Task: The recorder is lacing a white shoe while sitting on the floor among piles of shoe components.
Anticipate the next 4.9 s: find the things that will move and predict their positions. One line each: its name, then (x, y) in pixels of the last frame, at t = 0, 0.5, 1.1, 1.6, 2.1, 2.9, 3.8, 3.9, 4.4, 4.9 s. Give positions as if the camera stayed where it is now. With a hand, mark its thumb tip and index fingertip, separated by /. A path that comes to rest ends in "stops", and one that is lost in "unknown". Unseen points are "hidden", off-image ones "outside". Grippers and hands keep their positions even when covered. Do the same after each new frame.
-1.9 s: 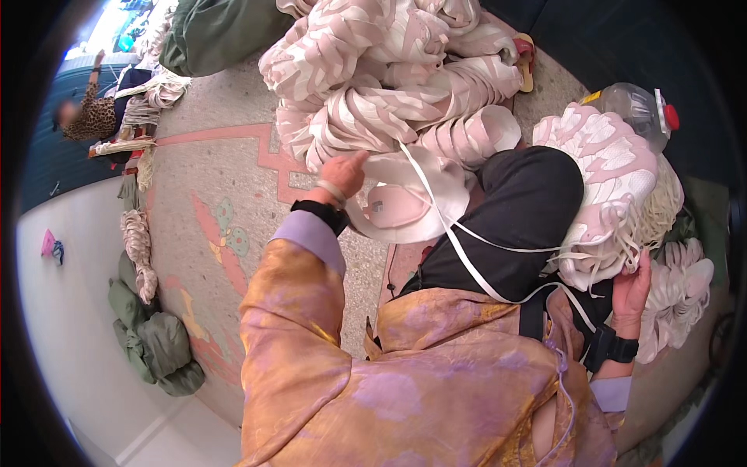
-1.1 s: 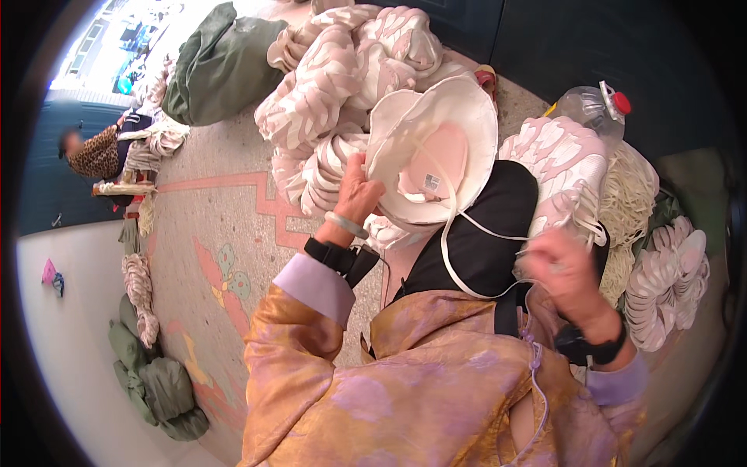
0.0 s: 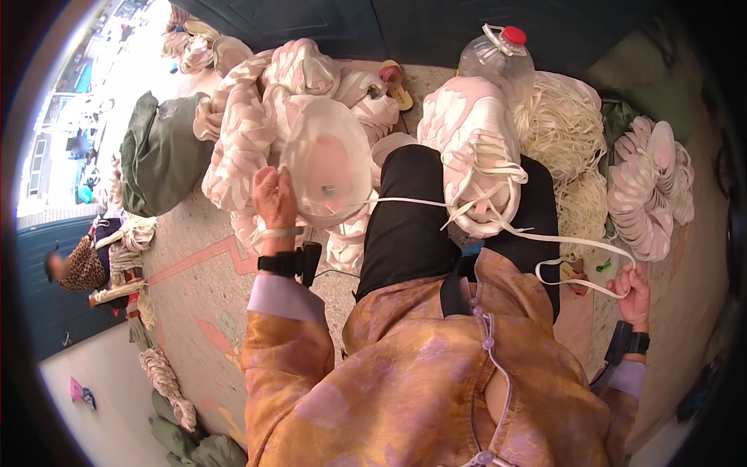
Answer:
white and pink shoe upper: (329, 163) (376, 157) (387, 157) (485, 178) (473, 163) (435, 172) (484, 159) (485, 158) (474, 156) (476, 163)
white flat shoelace: (578, 243) (577, 279) (510, 231) (536, 222) (535, 197) (521, 219) (531, 176) (535, 169) (510, 194) (524, 186)
left hand: (281, 167)/(282, 176) (316, 167)/(317, 181) (326, 214)/(349, 211) (479, 268)/(477, 250) (489, 252)/(485, 231) (347, 88)/(341, 108) (438, 193)/(437, 165) (442, 186)/(440, 161) (456, 188)/(447, 180) (455, 207)/(440, 180)
right hand: (634, 272)/(628, 269) (588, 298)/(577, 290) (518, 236)/(525, 239) (547, 226)/(546, 223) (514, 209)/(522, 193) (467, 241)/(466, 227) (523, 220)/(531, 190) (526, 212)/(533, 183) (512, 202)/(511, 184) (520, 206)/(521, 194)

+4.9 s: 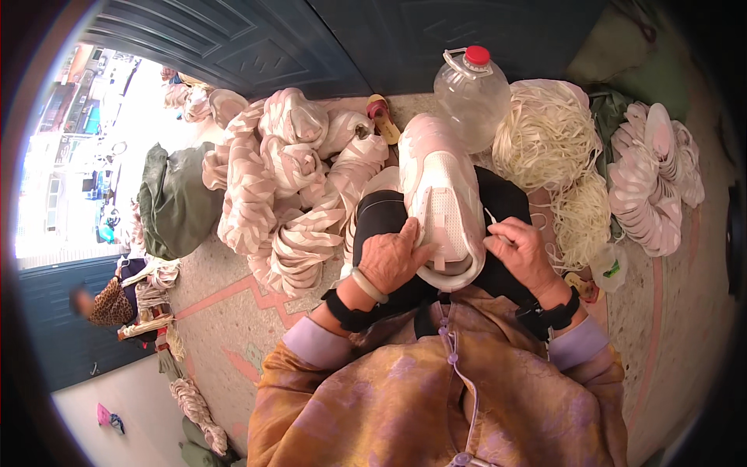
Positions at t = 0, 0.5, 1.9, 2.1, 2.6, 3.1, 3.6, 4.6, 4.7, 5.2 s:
white flat shoelace: (491, 219) (485, 194) (470, 193) (457, 189) (454, 187) (453, 186) (450, 185) (446, 186) stops
left hand: (427, 248)/(412, 224) (469, 267)/(484, 238) (430, 201)/(426, 193) (433, 193)/(423, 188) (437, 191)/(425, 187) (437, 190)/(423, 186) (437, 194)/(422, 188) (421, 194)/(422, 186) stops
right hand: (489, 239)/(489, 228) (494, 194)/(488, 190) (472, 194)/(472, 194) (464, 191)/(465, 189) (463, 186)/(464, 185) (460, 184)/(463, 184) (458, 184)/(459, 182) (454, 186)/(458, 184) (454, 186)/(458, 185) (453, 193)/(455, 192)

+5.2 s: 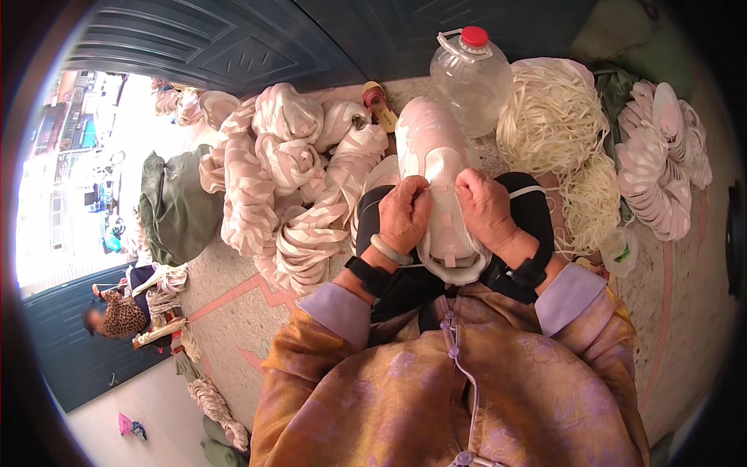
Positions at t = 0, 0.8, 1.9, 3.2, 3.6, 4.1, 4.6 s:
white flat shoelace: (451, 184) (451, 183) (453, 186) (453, 187) (453, 186) (454, 187) (411, 188)
left hand: (425, 193)/(425, 185) (433, 194)/(431, 187) (442, 197)/(434, 183) (445, 200)/(441, 187) (445, 195)/(441, 186) (443, 187)/(441, 185) (304, 195)/(304, 200)
right hand: (457, 186)/(460, 185) (461, 184)/(463, 182) (462, 185)/(464, 186) (462, 191)/(461, 189) (460, 191)/(462, 191) (462, 191)/(462, 188) (486, 199)/(488, 184)

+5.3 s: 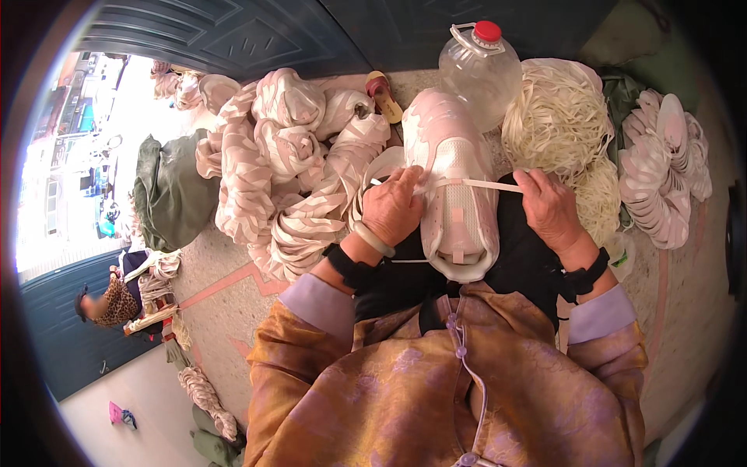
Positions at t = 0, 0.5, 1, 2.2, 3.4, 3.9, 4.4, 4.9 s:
white flat shoelace: (473, 182) (476, 182) (437, 179) (447, 254) (445, 181) (445, 181) (440, 182) (439, 181)
left hand: (414, 197)/(416, 173) (411, 202)/(417, 188) (222, 184)/(225, 177) (97, 254)/(99, 252) (459, 209)/(455, 212) (461, 208)/(457, 211) (405, 172)/(415, 179) (420, 177)/(424, 186)
right hand: (527, 190)/(519, 174) (551, 190)/(549, 179) (597, 214)/(596, 205) unknown

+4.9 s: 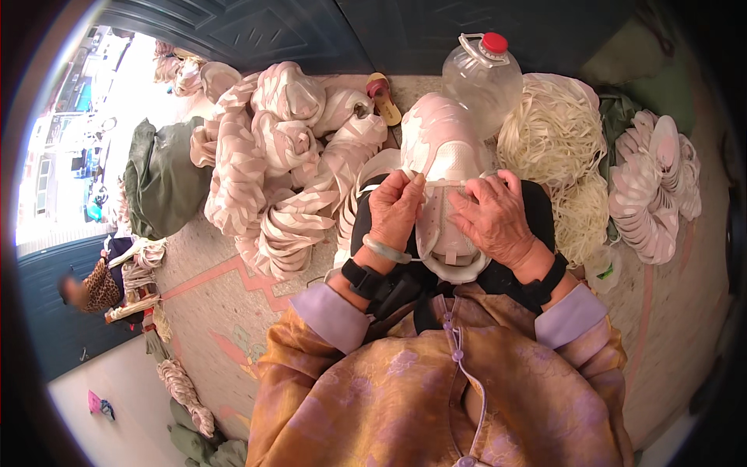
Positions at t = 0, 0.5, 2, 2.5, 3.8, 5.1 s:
white flat shoelace: (438, 182) (425, 178) (417, 173) (418, 177) (417, 178) (449, 188)
left hand: (420, 177)/(423, 186) (425, 181)/(425, 177) (449, 224)/(432, 174) (433, 203)/(433, 193) (436, 194)/(437, 181) (405, 175)/(413, 154)
right hand: (458, 219)/(455, 195) (457, 215)/(449, 184) (459, 206)/(450, 181) (444, 196)/(451, 189) (446, 193)/(450, 193) (484, 231)/(485, 206)

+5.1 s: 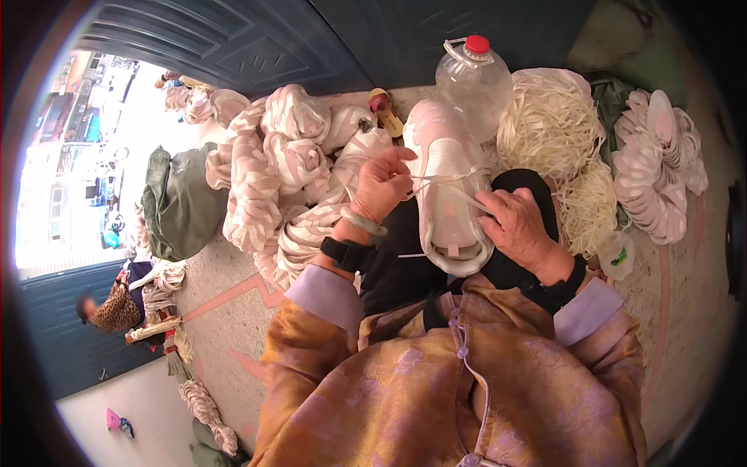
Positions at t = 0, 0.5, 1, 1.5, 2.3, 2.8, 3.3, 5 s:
white flat shoelace: (447, 183) (449, 184) (490, 212) (460, 197) (469, 174) (477, 181) (470, 188) (439, 202)
left hand: (405, 176)/(412, 156) (406, 157)/(413, 179) (428, 189)/(431, 176) (437, 190)/(437, 180) (461, 189)/(453, 185) (466, 192)/(460, 185) (438, 222)/(433, 217) (374, 254)/(366, 259)
right hand: (486, 221)/(483, 197) (489, 209)/(494, 208) (584, 276)/(587, 280) (464, 225)/(475, 174) (477, 181)/(476, 168) (483, 186)/(475, 181) (476, 205)/(482, 185) (482, 187)/(482, 179)

